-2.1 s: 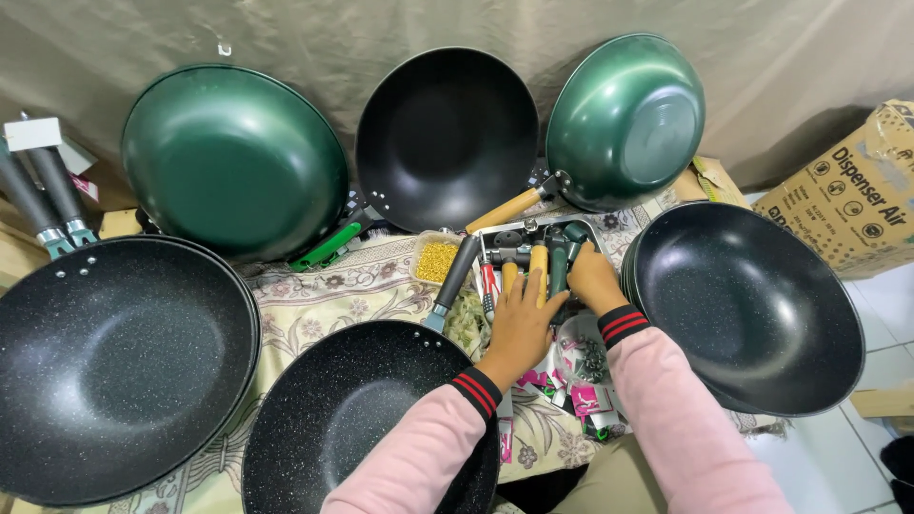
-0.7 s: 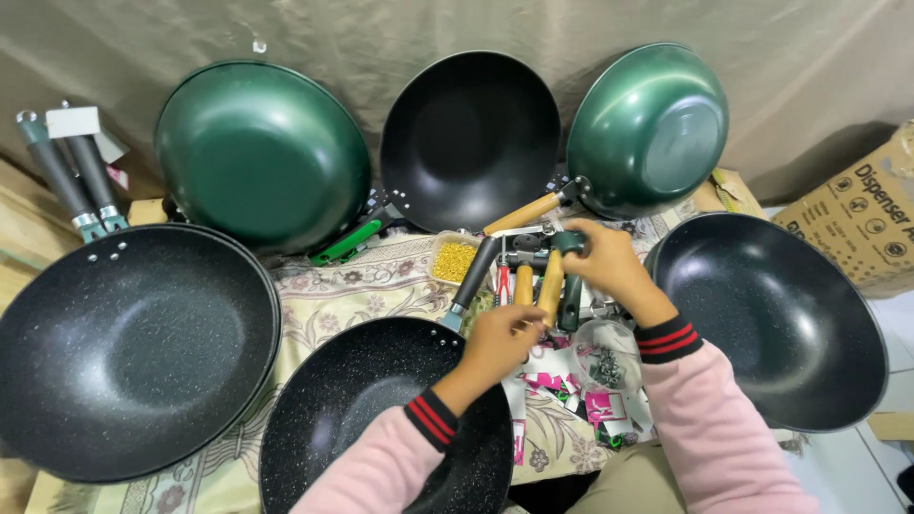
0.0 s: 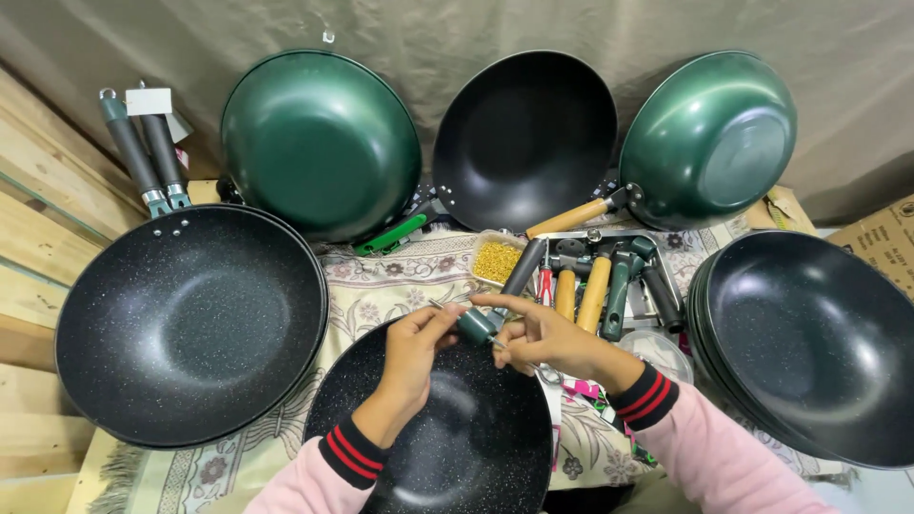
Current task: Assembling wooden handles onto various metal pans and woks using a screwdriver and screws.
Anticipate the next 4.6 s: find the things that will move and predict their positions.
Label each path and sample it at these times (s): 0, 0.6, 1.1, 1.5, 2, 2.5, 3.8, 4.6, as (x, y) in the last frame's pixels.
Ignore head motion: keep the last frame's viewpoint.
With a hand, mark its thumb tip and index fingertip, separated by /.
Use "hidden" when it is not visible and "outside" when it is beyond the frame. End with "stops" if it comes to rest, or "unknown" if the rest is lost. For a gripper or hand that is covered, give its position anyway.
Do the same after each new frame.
black speckled wok with dark grey handle: (428, 420) (428, 420) (428, 420) (428, 420) (428, 420) (427, 426) (415, 444) (419, 445)
green end cap with long eye bolt: (476, 326) (499, 296) (510, 343) (495, 337) (547, 282) (614, 248) (578, 232) (543, 257)
left hand: (456, 304)/(462, 314) (435, 295)/(437, 299) (504, 368)/(511, 375) (491, 348)/(502, 366) (487, 326)/(506, 330) (519, 312)/(508, 281) (523, 338)/(499, 344) (517, 332)/(495, 343)
right hand: (504, 357)/(475, 299) (531, 293)/(526, 273) (517, 301)/(521, 289) (502, 314)/(491, 290) (557, 262)/(552, 250) (639, 226)/(632, 220) (583, 211)/(587, 206) (559, 229)/(548, 230)

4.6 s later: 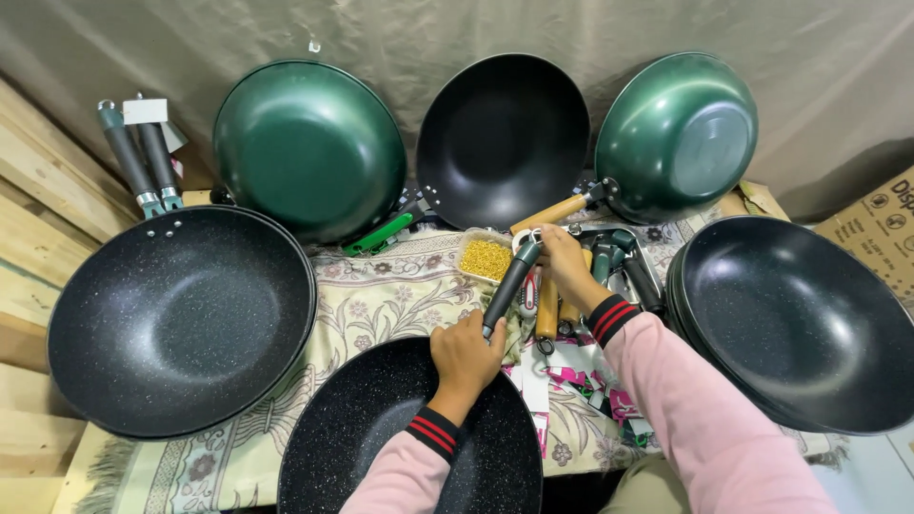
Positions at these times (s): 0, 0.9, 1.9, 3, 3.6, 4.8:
right hand: (541, 223)/(532, 226) (531, 228)/(533, 231) (530, 228)/(531, 231) (525, 238)/(530, 232) (523, 236)/(528, 230) (531, 230)/(530, 228)

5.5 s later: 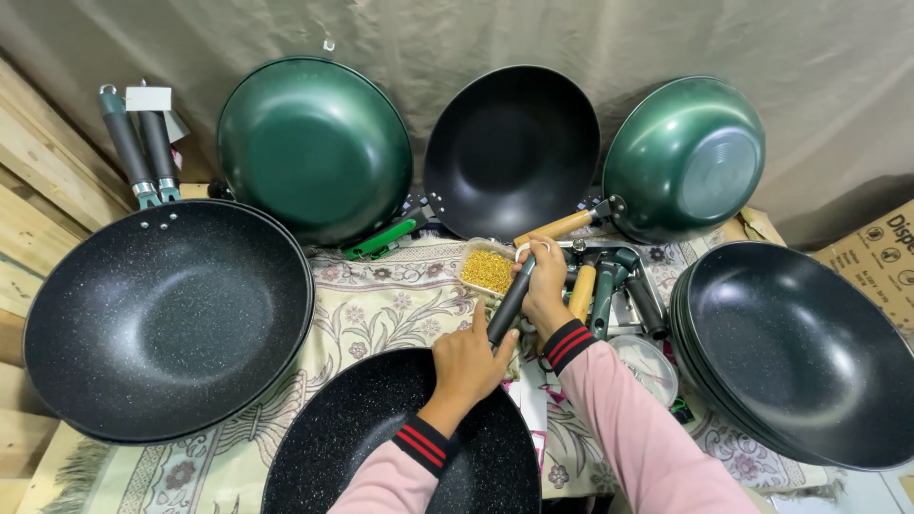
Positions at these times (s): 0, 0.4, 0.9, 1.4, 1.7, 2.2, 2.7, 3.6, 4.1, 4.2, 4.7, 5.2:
left hand: (516, 333)/(479, 310) (510, 330)/(486, 340) stops
right hand: (533, 243)/(533, 237) (533, 241)/(534, 243) (551, 242)/(529, 240) (529, 246)/(532, 243) (551, 241)/(536, 247) (529, 244)/(526, 237) (547, 244)/(534, 246) (530, 245)/(522, 241) (551, 249)/(528, 244) (550, 249)/(525, 239) (551, 244)/(527, 241) (544, 240)/(529, 246)

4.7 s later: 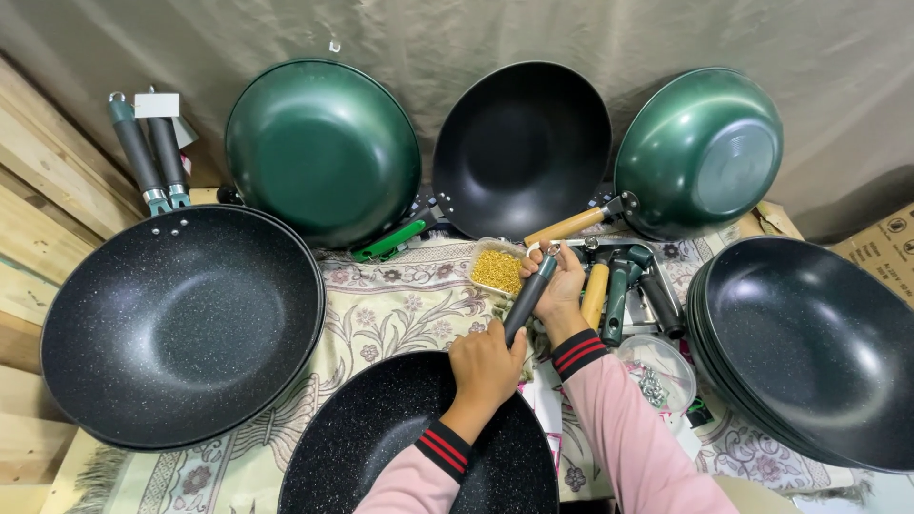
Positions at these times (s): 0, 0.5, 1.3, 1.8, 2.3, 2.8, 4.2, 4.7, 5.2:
right hand: (564, 242)/(540, 239) (557, 238)/(541, 244) (538, 242)/(539, 229) (559, 246)/(536, 228) (559, 245)/(536, 230) (561, 240)/(542, 240) (558, 249)/(544, 244) (552, 238)/(540, 241) (539, 247)/(541, 253)

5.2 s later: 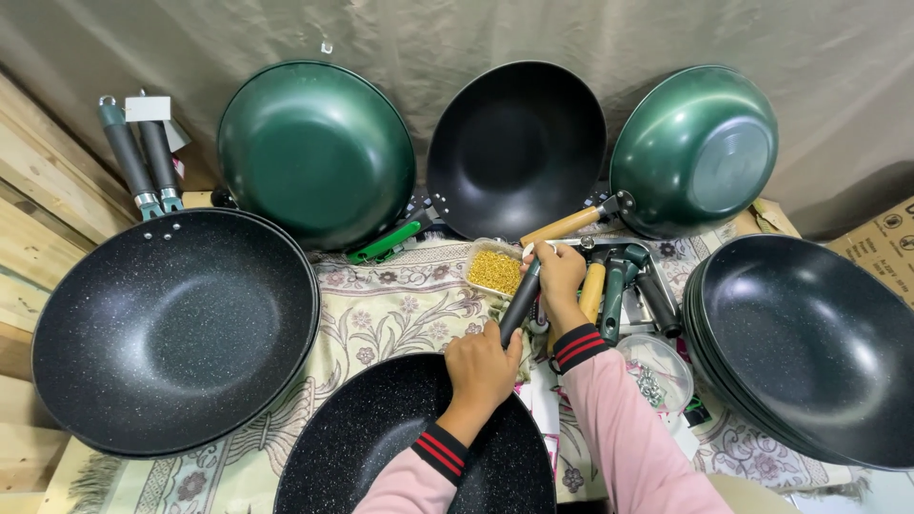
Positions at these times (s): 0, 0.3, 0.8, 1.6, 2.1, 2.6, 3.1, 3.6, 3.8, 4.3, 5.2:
right hand: (534, 245)/(536, 251) (535, 248)/(531, 237) (555, 242)/(535, 237) (532, 243)/(556, 246) (552, 235)/(532, 238) (540, 234)/(535, 245) (531, 245)/(527, 234) (534, 244)/(528, 236) (558, 240)/(530, 235) (556, 242)/(529, 238) (534, 245)/(548, 252)

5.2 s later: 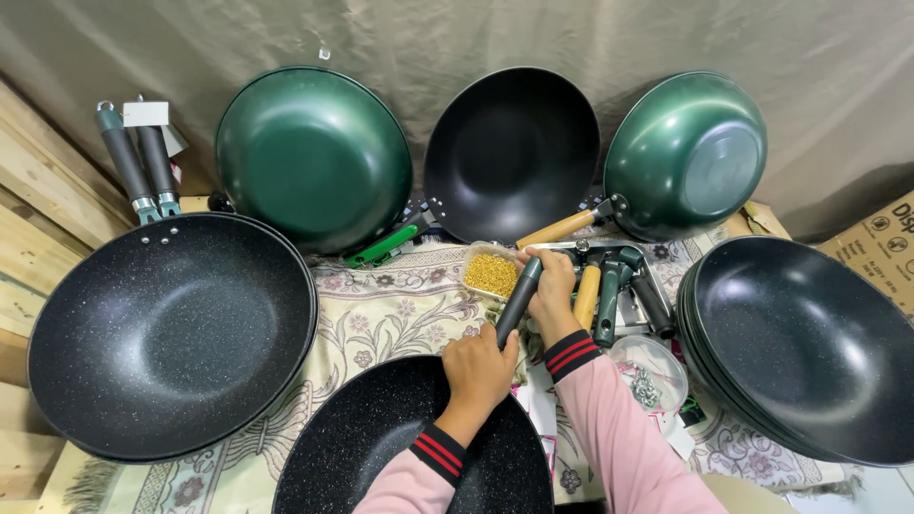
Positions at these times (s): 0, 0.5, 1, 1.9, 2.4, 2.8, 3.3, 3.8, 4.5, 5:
right hand: (531, 249)/(545, 256) (550, 247)/(526, 243) (541, 240)/(533, 254) (550, 244)/(527, 237) (550, 241)/(528, 246) (540, 239)/(525, 251) (533, 243)/(541, 263) (527, 244)/(507, 243) (520, 251)/(510, 256) (550, 237)/(526, 247)

